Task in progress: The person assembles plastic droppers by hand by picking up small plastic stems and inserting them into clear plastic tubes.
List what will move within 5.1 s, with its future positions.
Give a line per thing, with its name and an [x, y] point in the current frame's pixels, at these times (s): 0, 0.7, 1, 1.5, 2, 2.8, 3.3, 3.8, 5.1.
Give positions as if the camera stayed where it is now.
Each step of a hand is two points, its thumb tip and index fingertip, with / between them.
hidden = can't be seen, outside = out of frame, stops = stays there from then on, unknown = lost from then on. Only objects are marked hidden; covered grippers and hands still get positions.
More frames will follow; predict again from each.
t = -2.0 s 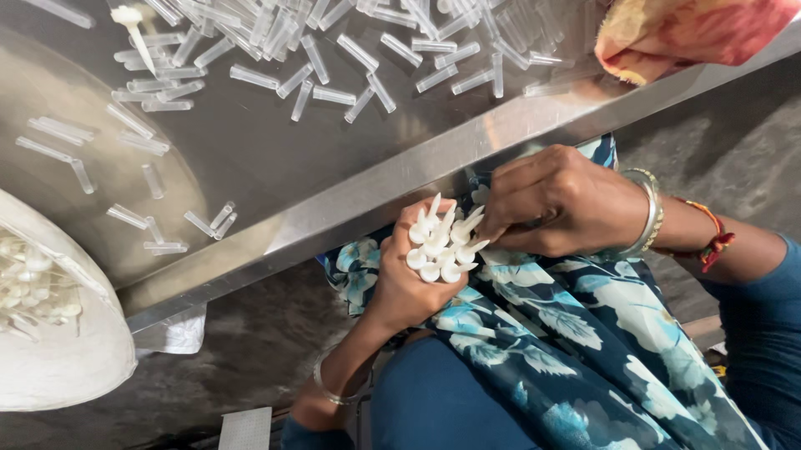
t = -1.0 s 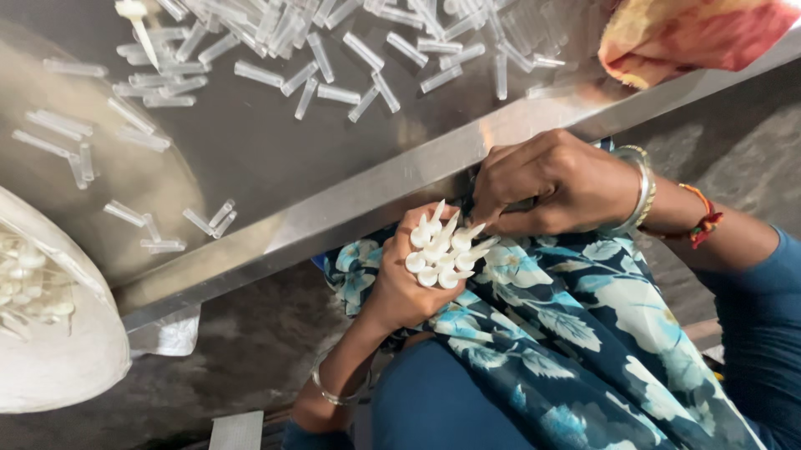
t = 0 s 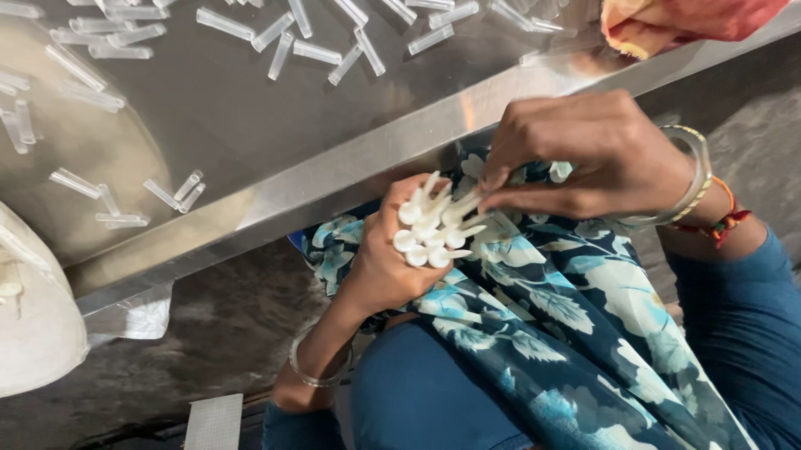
bunch of white plastic droppers: [432, 229] [405, 211] [407, 211] [408, 211] [422, 224] stops
left hand: [454, 253]/[434, 181] [444, 239]/[409, 170] [441, 240]/[413, 168] [441, 233]/[411, 169] [447, 248]/[423, 179] [447, 251]/[404, 150] [449, 254]/[411, 150] [446, 257]/[416, 151] [446, 252]/[398, 143]
right hand: [495, 206]/[500, 186] [463, 77]/[441, 52] [481, 198]/[473, 181] [501, 184]/[491, 162] [500, 162]/[487, 151] [502, 64]/[496, 53] [556, 32]/[566, 44] [533, 42]/[531, 43] [473, 99]/[461, 92]

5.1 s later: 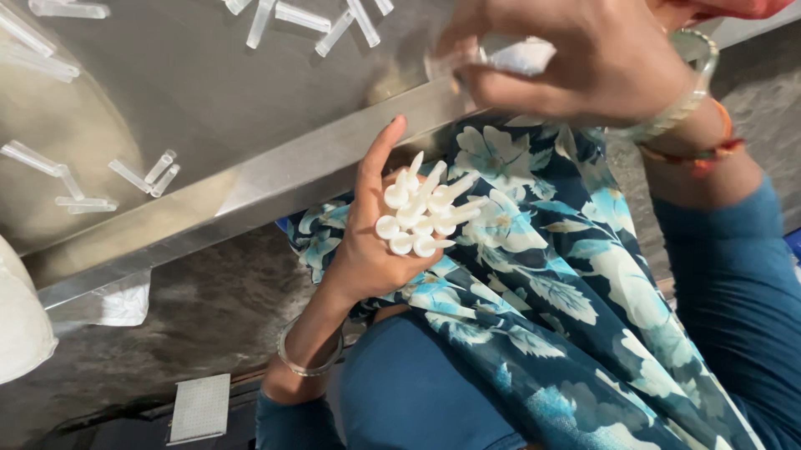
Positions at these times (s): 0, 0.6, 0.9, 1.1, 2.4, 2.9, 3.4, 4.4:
bunch of white plastic droppers: [421, 212] [447, 222] [416, 207] [422, 209] [424, 202] [426, 204] [439, 204] [434, 199]
clear plastic tube cap: [451, 63] [447, 179] [416, 150] [423, 153] [427, 145] [432, 148] [448, 153] [440, 144]
left hand: [444, 241]/[393, 124] [459, 249]/[416, 122] [445, 237]/[391, 110] [441, 237]/[393, 118] [447, 231]/[414, 120] [452, 234]/[416, 115] [451, 240]/[404, 109] [456, 229]/[405, 105]
right hand: [475, 74]/[463, 67] [464, 174]/[460, 160] unknown

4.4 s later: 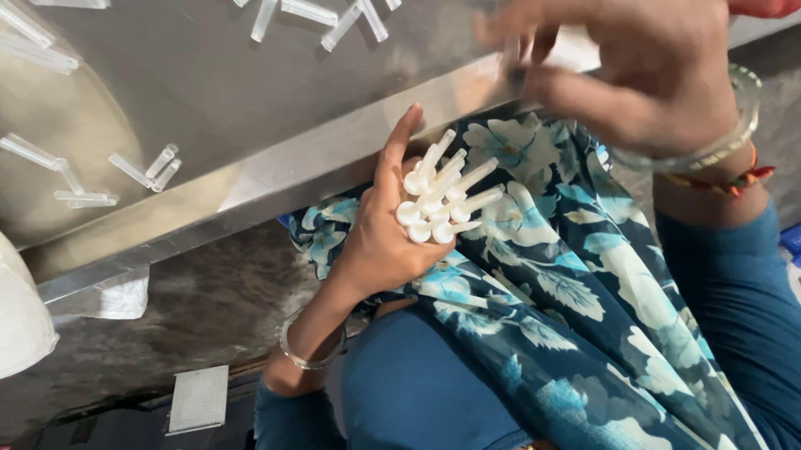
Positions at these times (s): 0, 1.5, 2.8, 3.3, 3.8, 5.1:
bunch of white plastic droppers: [436, 200] [427, 198] [415, 193] [415, 208] [416, 197] [394, 198]
clear plastic tube cap: [442, 145] [429, 139] [408, 132] hidden hidden hidden
clear plastic tube cap: hidden hidden [505, 15] [462, 231] hidden hidden
left hand: [456, 230]/[407, 106] [451, 225]/[394, 104] [442, 220]/[375, 103] [437, 246]/[378, 127] [442, 242]/[399, 133] [421, 239]/[379, 127]
right hand: [520, 50]/[522, 37] [544, 19]/[532, 15] [530, 34]/[548, 7] [484, 239]/[479, 223] [449, 148]/[447, 101] [441, 56]/[427, 18]

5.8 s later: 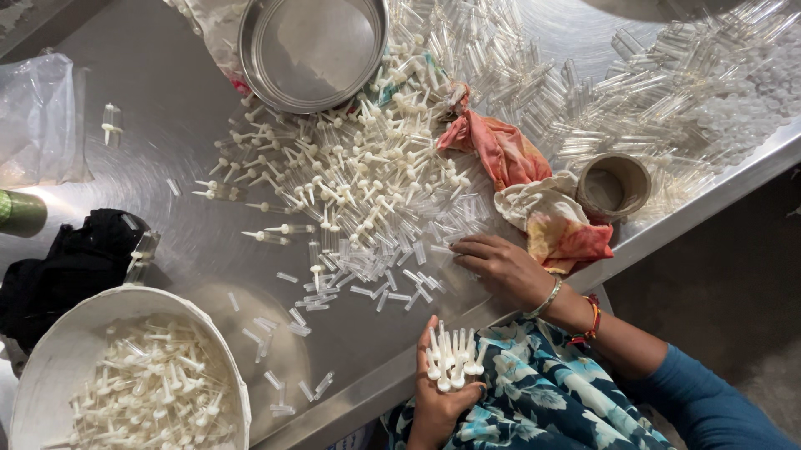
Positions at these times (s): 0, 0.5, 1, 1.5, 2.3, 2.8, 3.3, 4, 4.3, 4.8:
right hand: [477, 276]/[458, 256] [481, 272]/[457, 259] [484, 274]/[458, 262] [482, 276]/[460, 262] [470, 274]/[462, 264] [471, 273]/[461, 263] [473, 273]/[463, 262] [464, 277]/[474, 269] [469, 275]/[467, 263] [477, 272]/[462, 264]

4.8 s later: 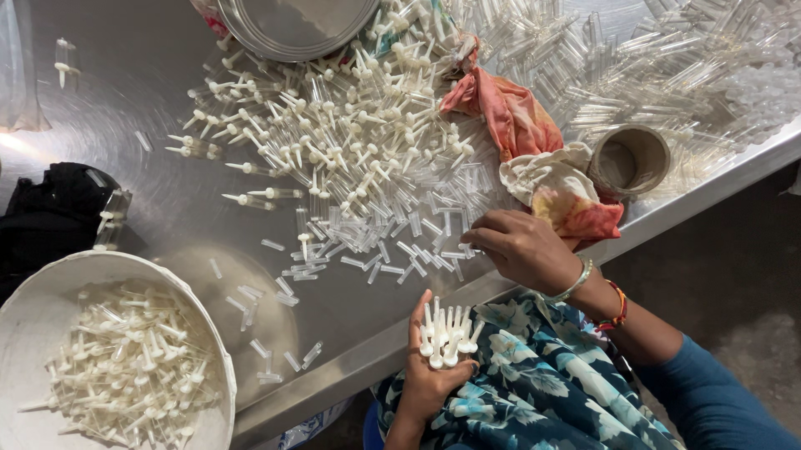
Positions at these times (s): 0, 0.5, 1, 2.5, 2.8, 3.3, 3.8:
bunch of white plastic droppers: [447, 336] [447, 335] [446, 334] [435, 317] [438, 314] [445, 312] [446, 312]
clear plastic tube cap: hidden hidden hidden [472, 253] [459, 282] [468, 327] [472, 328]
left hand: [470, 365]/[429, 292] [468, 363]/[428, 290] [468, 361]/[428, 289] [458, 335]/[413, 271] [458, 334]/[414, 264] [469, 333]/[413, 267] [471, 328]/[416, 267]
right hand: [481, 249]/[466, 240] [474, 248]/[464, 238] [470, 256]/[467, 242] [481, 248]/[480, 233] [472, 283]/[468, 269] [472, 306]/[458, 290] [474, 318]/[459, 301]

